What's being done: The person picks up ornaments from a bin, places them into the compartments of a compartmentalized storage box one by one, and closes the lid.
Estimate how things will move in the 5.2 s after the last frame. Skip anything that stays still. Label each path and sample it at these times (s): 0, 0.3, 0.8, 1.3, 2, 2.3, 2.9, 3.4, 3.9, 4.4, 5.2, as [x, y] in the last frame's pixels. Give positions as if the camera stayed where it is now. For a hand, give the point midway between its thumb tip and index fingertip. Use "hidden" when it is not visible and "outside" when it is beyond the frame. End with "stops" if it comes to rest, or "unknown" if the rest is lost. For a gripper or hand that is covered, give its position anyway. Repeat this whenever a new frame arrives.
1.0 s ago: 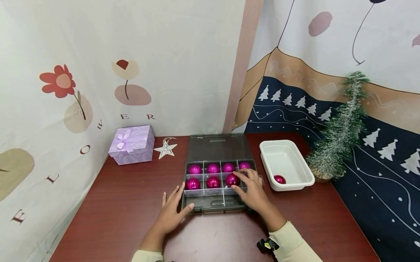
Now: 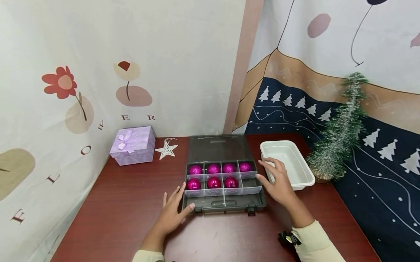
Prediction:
shiny magenta ball ornament: [280, 180] [280, 180] [280, 180] [280, 180] [280, 179] [280, 178] [283, 171] [286, 167] [287, 162] [285, 161] [270, 165]
right hand: [253, 169] [269, 164] [276, 163] [274, 173] [272, 179] [272, 179] [278, 169] [281, 165] [279, 163] [276, 162] [265, 165]

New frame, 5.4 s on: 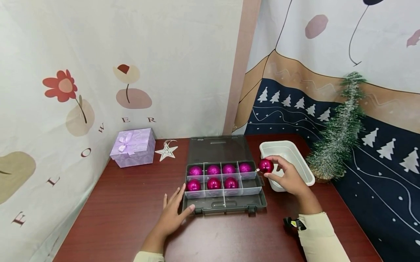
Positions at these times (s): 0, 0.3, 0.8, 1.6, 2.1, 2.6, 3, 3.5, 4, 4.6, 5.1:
shiny magenta ball ornament: [266, 167] [261, 169] [253, 173] [251, 179] [250, 179] [251, 179] [249, 182] stops
right hand: [260, 167] [255, 170] [248, 175] [246, 180] [245, 180] [246, 180] [246, 179] [245, 173] [242, 163] stops

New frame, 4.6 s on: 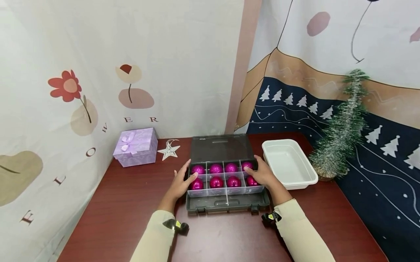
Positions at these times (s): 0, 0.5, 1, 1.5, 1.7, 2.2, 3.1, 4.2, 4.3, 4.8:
left hand: [188, 167] [188, 166] [186, 166] [185, 168] [185, 167] [185, 166] [184, 163] [184, 157] [183, 157] [182, 164]
right hand: [245, 161] [246, 161] [246, 160] [247, 160] [247, 160] [247, 160] [248, 157] [249, 150] [250, 150] [256, 157]

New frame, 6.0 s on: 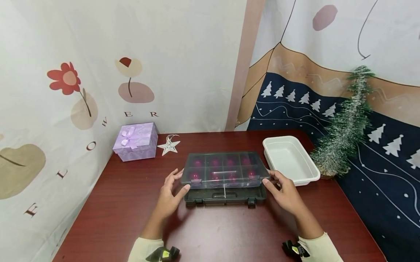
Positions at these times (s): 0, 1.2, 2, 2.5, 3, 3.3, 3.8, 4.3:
left hand: [180, 181] [186, 193] [189, 196] stops
right hand: [260, 176] [254, 194] [251, 199] stops

